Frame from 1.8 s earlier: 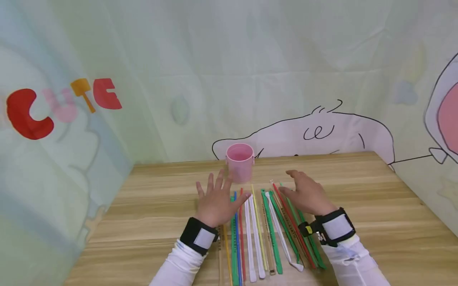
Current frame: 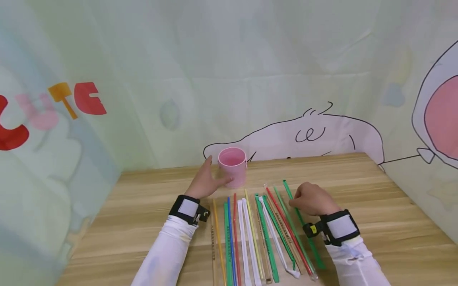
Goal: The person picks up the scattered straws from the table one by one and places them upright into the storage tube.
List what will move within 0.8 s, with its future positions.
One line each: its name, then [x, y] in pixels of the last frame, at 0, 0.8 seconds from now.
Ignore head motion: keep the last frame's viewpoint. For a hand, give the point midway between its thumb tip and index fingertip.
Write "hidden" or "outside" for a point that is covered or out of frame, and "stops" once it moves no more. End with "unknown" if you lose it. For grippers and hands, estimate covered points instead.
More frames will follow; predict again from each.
green paper-wrapped straw: [303, 223] [294, 198]
left hand: [214, 165] [224, 163]
right hand: [288, 203] [284, 182]

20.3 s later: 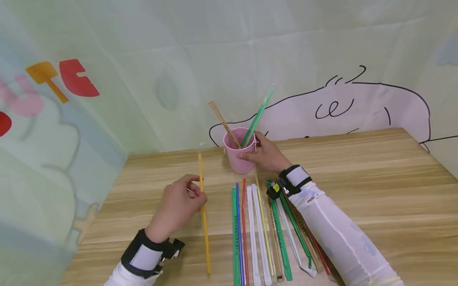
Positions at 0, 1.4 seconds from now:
orange straw in clear wrapper: [204, 213] [207, 125]
left hand: [195, 186] [198, 120]

